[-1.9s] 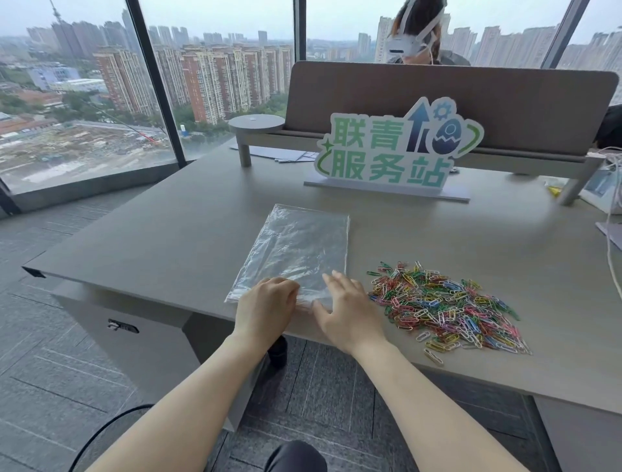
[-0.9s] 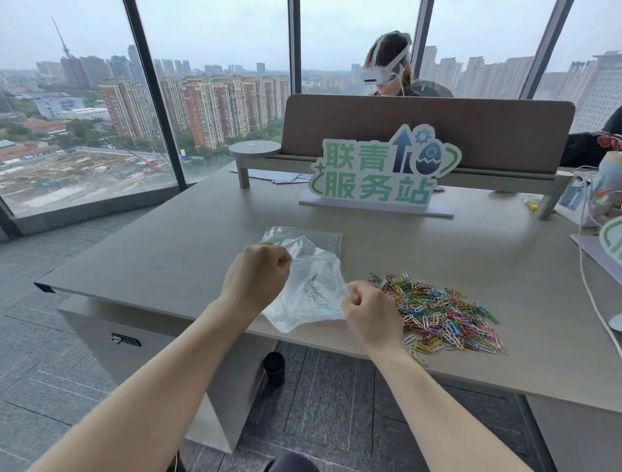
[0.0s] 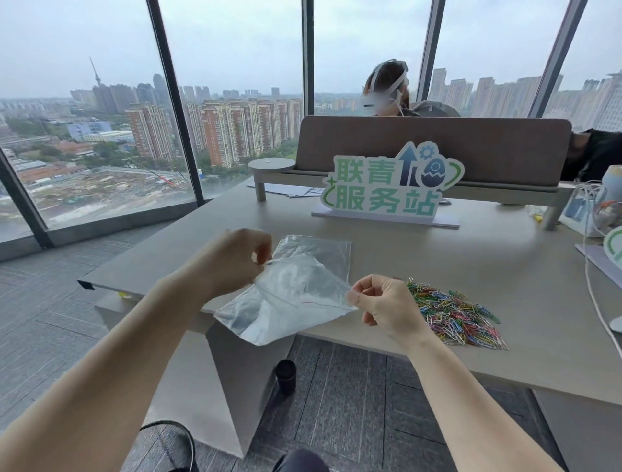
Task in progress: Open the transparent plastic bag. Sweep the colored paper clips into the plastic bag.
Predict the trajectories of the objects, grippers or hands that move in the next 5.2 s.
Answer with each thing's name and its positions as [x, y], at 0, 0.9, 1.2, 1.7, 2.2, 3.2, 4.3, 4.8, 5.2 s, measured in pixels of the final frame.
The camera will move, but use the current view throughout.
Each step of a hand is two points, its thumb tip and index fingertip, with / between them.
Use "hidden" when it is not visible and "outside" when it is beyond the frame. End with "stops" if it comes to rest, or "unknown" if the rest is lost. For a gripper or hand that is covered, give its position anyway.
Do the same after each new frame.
transparent plastic bag: [287, 302] [296, 417] [314, 438] [336, 449] [355, 456] [415, 449] [402, 453] [394, 446] [387, 423]
pile of colored paper clips: [455, 316] [455, 316] [455, 316] [455, 316] [455, 316] [432, 312] [429, 315] [432, 317] [428, 311]
left hand: [254, 263]/[260, 266] [267, 358]/[304, 344] [281, 373]/[311, 358] [312, 380]/[332, 379] [349, 394]/[357, 397] [389, 390]/[397, 381] [386, 386]/[379, 362] [384, 367]/[377, 356] [364, 381]/[366, 352]
right hand: [346, 294]/[353, 298] [362, 350]/[359, 364] [372, 365]/[373, 376] [396, 349]/[393, 361] [461, 340]/[440, 327] [434, 342]/[433, 316] [411, 357]/[415, 328] [417, 367]/[404, 333] [420, 341]/[411, 313]

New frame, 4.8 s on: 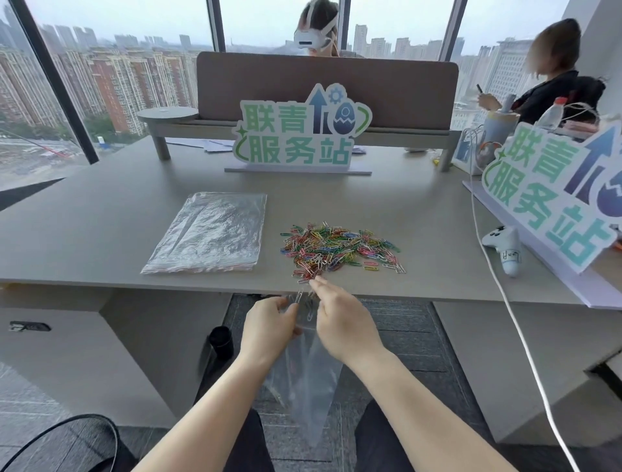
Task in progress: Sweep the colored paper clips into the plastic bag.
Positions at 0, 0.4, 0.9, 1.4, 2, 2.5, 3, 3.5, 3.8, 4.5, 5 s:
transparent plastic bag: [307, 375] [301, 356] [299, 364] [288, 367] [290, 354] [287, 361] [280, 363] [288, 359] [292, 352] stops
left hand: [294, 306]/[291, 298] [276, 323]/[280, 297] [271, 320]/[274, 294] [265, 318]/[267, 294] stops
right hand: [324, 299]/[312, 272] [329, 277]/[320, 252] [305, 280]/[300, 258] [294, 303]/[285, 276] [289, 271]/[289, 251] [279, 290]/[278, 267] [289, 302]/[274, 281] [301, 287]/[290, 262] [286, 263]/[295, 239] [281, 278]/[277, 255] [292, 280]/[298, 254]

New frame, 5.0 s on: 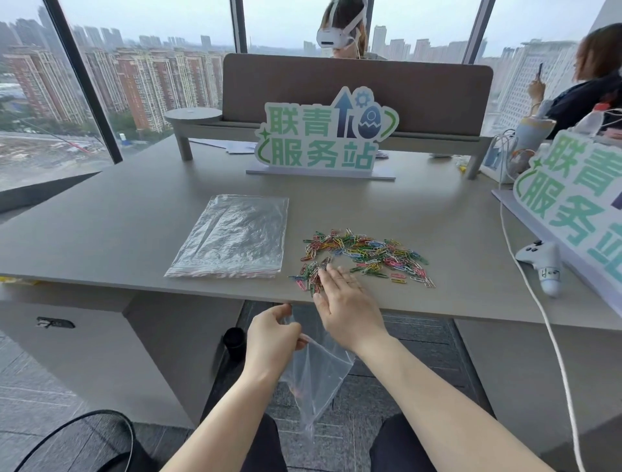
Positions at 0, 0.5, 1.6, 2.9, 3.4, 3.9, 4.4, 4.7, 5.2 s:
transparent plastic bag: [317, 370] [307, 369] [299, 359] [292, 370] [297, 368] [309, 366] [336, 365] [345, 365] [356, 367]
left hand: [287, 329]/[285, 302] [276, 328]/[275, 301] [266, 329]/[266, 300] [266, 330]/[264, 301] [267, 332]/[269, 301] [278, 335]/[279, 304] [305, 335]/[306, 304] [315, 339]/[316, 306] [328, 337]/[327, 306]
right hand: [317, 290]/[323, 263] [314, 292]/[317, 264] [297, 272]/[301, 251] [278, 304]/[274, 281] [313, 292]/[293, 272] [341, 287]/[331, 265] [362, 270]/[364, 251] [358, 276]/[356, 258] [372, 282]/[370, 257]

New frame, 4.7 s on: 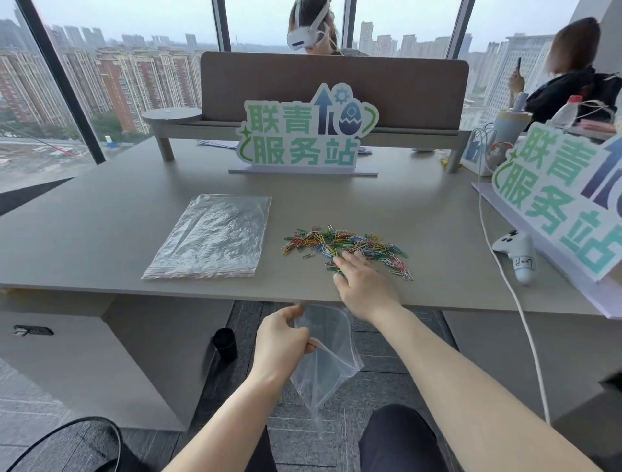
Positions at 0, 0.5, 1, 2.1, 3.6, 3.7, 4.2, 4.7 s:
transparent plastic bag: [325, 360] [336, 361] [331, 366] [326, 360] [310, 372] [309, 373] [327, 365] [344, 362]
left hand: [295, 335]/[296, 303] [307, 333]/[307, 303] [312, 332]/[304, 305] [296, 335]/[300, 305] [290, 333]/[292, 304] [290, 333]/[292, 304] [296, 340]/[302, 306] [314, 335]/[322, 306]
right hand: [337, 271]/[335, 254] [350, 276]/[349, 252] [331, 290]/[335, 266] [322, 271]/[320, 252] [317, 312]/[305, 288] [320, 317]/[305, 297] [367, 289]/[364, 264] [375, 266]/[394, 241]

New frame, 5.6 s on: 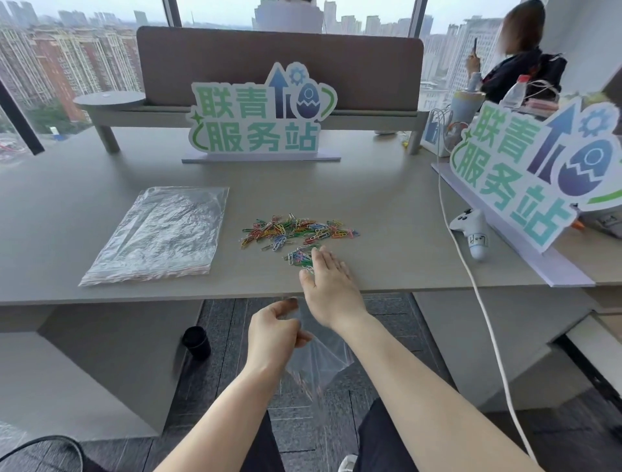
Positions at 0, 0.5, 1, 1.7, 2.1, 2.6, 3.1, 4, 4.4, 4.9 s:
transparent plastic bag: [317, 358] [316, 354] [307, 360] [298, 355] [296, 353] [291, 358] [279, 369] [282, 364] [286, 358] [294, 350]
left hand: [287, 333]/[298, 302] [286, 329]/[295, 301] [280, 329]/[289, 302] [266, 332]/[275, 300] [264, 330]/[274, 300] [262, 332]/[271, 301] [259, 329]/[268, 301] [252, 332]/[258, 301] [252, 333]/[261, 301] [259, 333]/[269, 301]
right hand: [306, 268]/[315, 245] [318, 272]/[311, 248] [300, 292]/[301, 263] [316, 272]/[312, 247] [291, 261]/[291, 242] [277, 275]/[280, 256] [270, 294]/[276, 275] [289, 293]/[267, 274] [319, 280]/[299, 261] [338, 240]/[333, 219]

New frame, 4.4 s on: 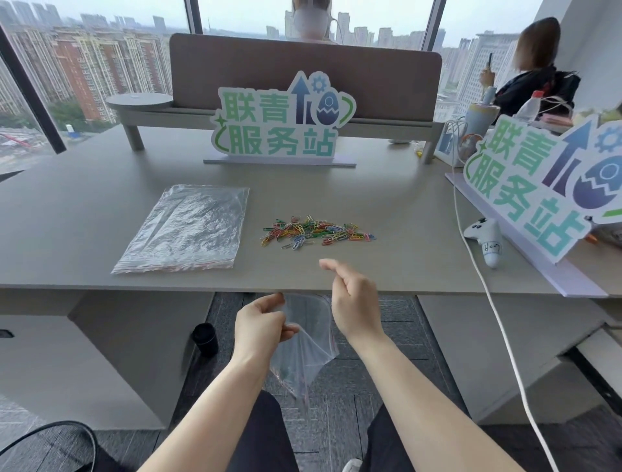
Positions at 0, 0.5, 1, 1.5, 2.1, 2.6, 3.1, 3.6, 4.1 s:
transparent plastic bag: [304, 352] [312, 345] [317, 340] [318, 340] [321, 345] [321, 347] [311, 357] [313, 345] [308, 349]
pile of colored paper clips: [314, 233] [308, 232] [304, 233] [300, 232] [302, 234] [304, 238] [304, 239] [300, 236] [300, 235]
left hand: [274, 326]/[281, 297] [280, 327]/[289, 297] [287, 324]/[299, 297] [288, 323]/[298, 297] [293, 323]/[303, 295] [292, 324]/[300, 297] [287, 323]/[294, 298] [282, 325]/[289, 296] [279, 324]/[284, 296]
right hand: [340, 278]/[321, 259] [356, 242]/[351, 222] [338, 243]/[335, 228] [321, 245]/[321, 225] [310, 262]/[312, 243] [325, 275]/[325, 251] [314, 294]/[311, 267] [312, 257]/[308, 239] [302, 275]/[298, 254]

